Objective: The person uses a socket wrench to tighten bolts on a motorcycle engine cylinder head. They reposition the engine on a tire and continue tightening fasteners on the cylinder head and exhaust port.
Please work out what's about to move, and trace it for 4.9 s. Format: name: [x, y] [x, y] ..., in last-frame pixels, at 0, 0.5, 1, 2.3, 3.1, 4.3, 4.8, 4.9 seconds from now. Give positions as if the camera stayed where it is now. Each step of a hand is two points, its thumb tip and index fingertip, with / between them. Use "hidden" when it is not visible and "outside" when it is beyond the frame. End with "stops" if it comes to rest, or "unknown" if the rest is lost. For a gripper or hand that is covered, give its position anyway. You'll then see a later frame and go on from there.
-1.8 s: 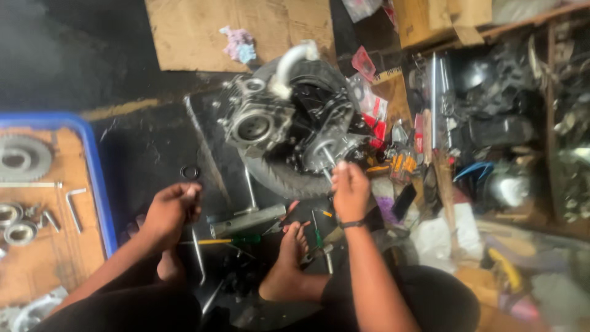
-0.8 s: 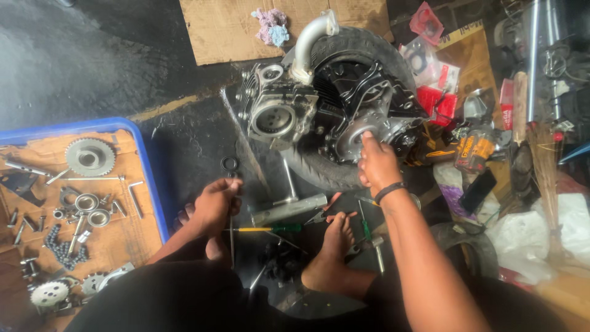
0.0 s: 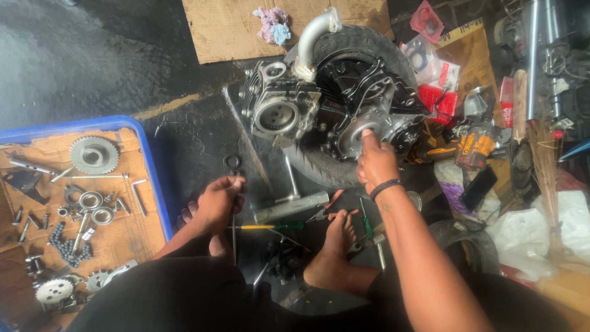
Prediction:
silver ring spanner: [234, 229] [234, 228] [200, 174] hidden hidden hidden [224, 129] [225, 130]
motorcycle engine with cylinder head and curved pipe: [325, 114] [325, 114] [325, 114] [325, 114] [325, 114] [325, 114] [327, 102] [329, 100]
left hand: [238, 184]/[244, 182] [239, 184]/[244, 182] [221, 113]/[216, 123] [273, 71]/[271, 71] [268, 72]/[278, 71] [267, 73]/[276, 70] [250, 79]/[254, 115] [252, 80]/[255, 114]
right hand: [367, 129]/[369, 152] [366, 129]/[366, 152] [367, 130]/[367, 152] [366, 133]/[366, 155] [365, 133]/[365, 155] [371, 132]/[367, 157] outside outside/[317, 2]

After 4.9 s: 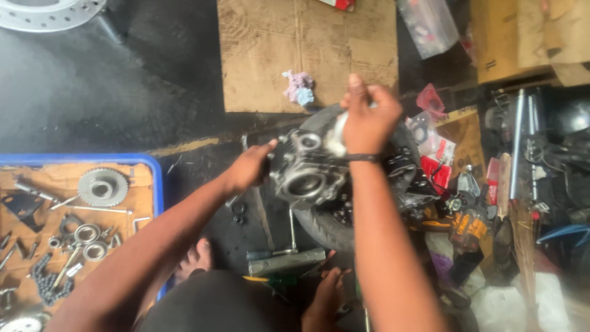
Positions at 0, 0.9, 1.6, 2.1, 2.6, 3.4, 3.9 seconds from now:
silver ring spanner: [238, 183] [243, 247] [278, 217] [270, 210] [264, 212] [265, 212] [260, 212]
left hand: [271, 140]/[268, 170] [244, 202]/[250, 193] [255, 190]/[263, 184] [253, 186]/[259, 178] [249, 186]/[256, 178] [248, 189]/[254, 179] [241, 188]/[247, 178]
right hand: [352, 74]/[348, 94] [338, 178]/[344, 173] [281, 234]/[287, 221] [275, 233]/[279, 219] [266, 234]/[269, 219] [270, 230]/[272, 214] [264, 221]/[268, 211]

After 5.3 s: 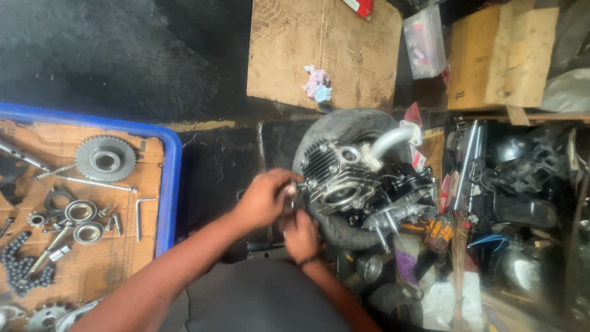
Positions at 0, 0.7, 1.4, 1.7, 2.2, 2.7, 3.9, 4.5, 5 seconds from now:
silver ring spanner: [294, 208] [298, 207] [316, 217] [313, 215] [310, 215] [288, 211] [313, 221] [297, 216] [298, 217]
right hand: [288, 212]/[289, 211] [289, 202]/[287, 217] [315, 238]/[306, 238] [314, 238]/[307, 219] [306, 242]/[304, 219] [277, 211]/[271, 223] [307, 249]/[298, 243] [283, 233]/[281, 235] [287, 241]/[282, 245]

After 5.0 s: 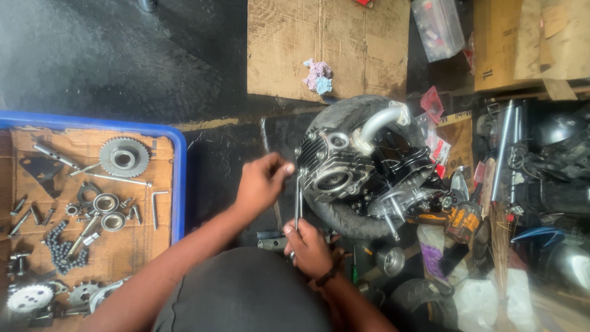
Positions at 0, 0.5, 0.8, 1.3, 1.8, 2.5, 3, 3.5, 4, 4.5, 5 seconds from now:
silver ring spanner: [298, 205] [295, 206] [288, 206] [311, 233] [309, 233] [318, 260] [495, 140] [453, 158] [434, 139] [429, 129] [549, 166]
motorcycle engine with cylinder head and curved pipe: [366, 175] [366, 175] [366, 175] [366, 175] [366, 175] [366, 175] [366, 175] [365, 143] [346, 164] [339, 169] [369, 169]
left hand: [291, 167]/[287, 171] [288, 172]/[286, 182] [275, 166]/[278, 181] [296, 173]/[296, 175] [293, 173]/[294, 176] [288, 174]/[286, 177] [278, 144]/[263, 150] [268, 101]/[278, 112] [215, 153]/[222, 155] [221, 152]/[232, 157] [265, 182]/[261, 171]
right hand: [288, 227]/[284, 232] [286, 228]/[283, 233] [288, 230]/[285, 233] [314, 254]/[315, 257] [313, 253]/[314, 261] [334, 263]/[331, 270] [483, 162]/[465, 167] [434, 169]/[428, 170] [428, 152]/[424, 152] [422, 144]/[414, 145] [529, 176]/[518, 187]

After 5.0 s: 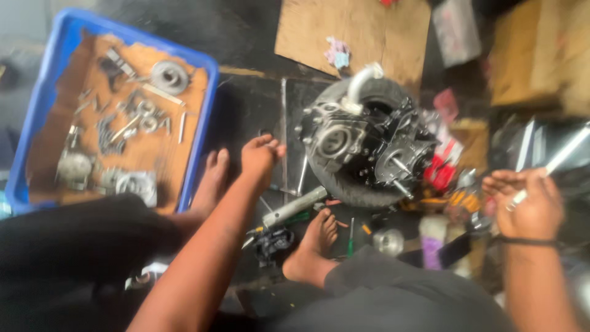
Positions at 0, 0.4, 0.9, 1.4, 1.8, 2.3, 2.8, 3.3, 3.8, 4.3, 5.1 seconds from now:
silver ring spanner: [557, 161] [497, 198] [483, 218] [508, 243] [548, 260] [550, 266] [550, 267] [549, 265] [548, 265] [549, 267] [544, 261]
left hand: [274, 139]/[272, 129] [289, 134]/[286, 124] [305, 133]/[300, 141] [306, 135]/[301, 143] [305, 135]/[304, 139] [301, 132]/[301, 146] [306, 136]/[306, 134] [306, 139]/[299, 126] [303, 133]/[299, 142] [293, 132]/[295, 134] [315, 136]/[315, 142]
right hand: [535, 170]/[522, 179] [493, 227]/[471, 243] [481, 237]/[459, 254] [501, 270]/[475, 284] [539, 289]/[503, 300] [545, 293]/[509, 303] [540, 293]/[508, 302] [536, 290]/[508, 302] [537, 291]/[507, 301] [538, 291]/[509, 303] [531, 290]/[503, 301]

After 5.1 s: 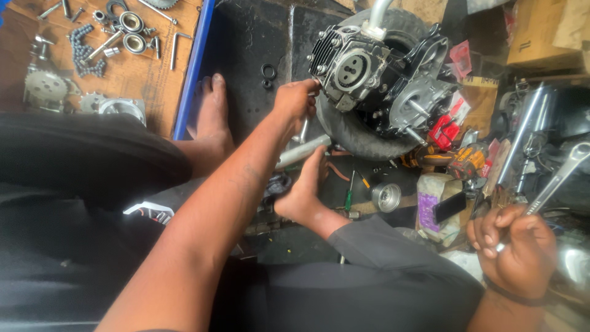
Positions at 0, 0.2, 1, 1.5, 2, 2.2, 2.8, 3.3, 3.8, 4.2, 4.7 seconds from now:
silver ring spanner: [549, 191] [549, 194] [548, 197] [539, 194] [541, 196] [542, 197] [534, 199] [528, 197] hidden hidden hidden
left hand: [317, 82]/[317, 88] [317, 82]/[315, 87] [315, 85]/[315, 87] [316, 88]/[311, 83] [307, 75]/[310, 85] [307, 74]/[311, 87] [310, 89]/[310, 78] [310, 92]/[306, 81] [311, 92]/[308, 90] [305, 75]/[303, 74] [308, 81]/[304, 79]
right hand: [533, 221]/[503, 235] [536, 225]/[507, 236] [536, 228]/[506, 240] [529, 225]/[499, 236] [528, 228]/[498, 238] [529, 229]/[499, 240] [523, 229]/[496, 241] [519, 228]/[492, 241] [509, 227]/[488, 234] [271, 184]/[270, 195] [260, 189]/[259, 199]

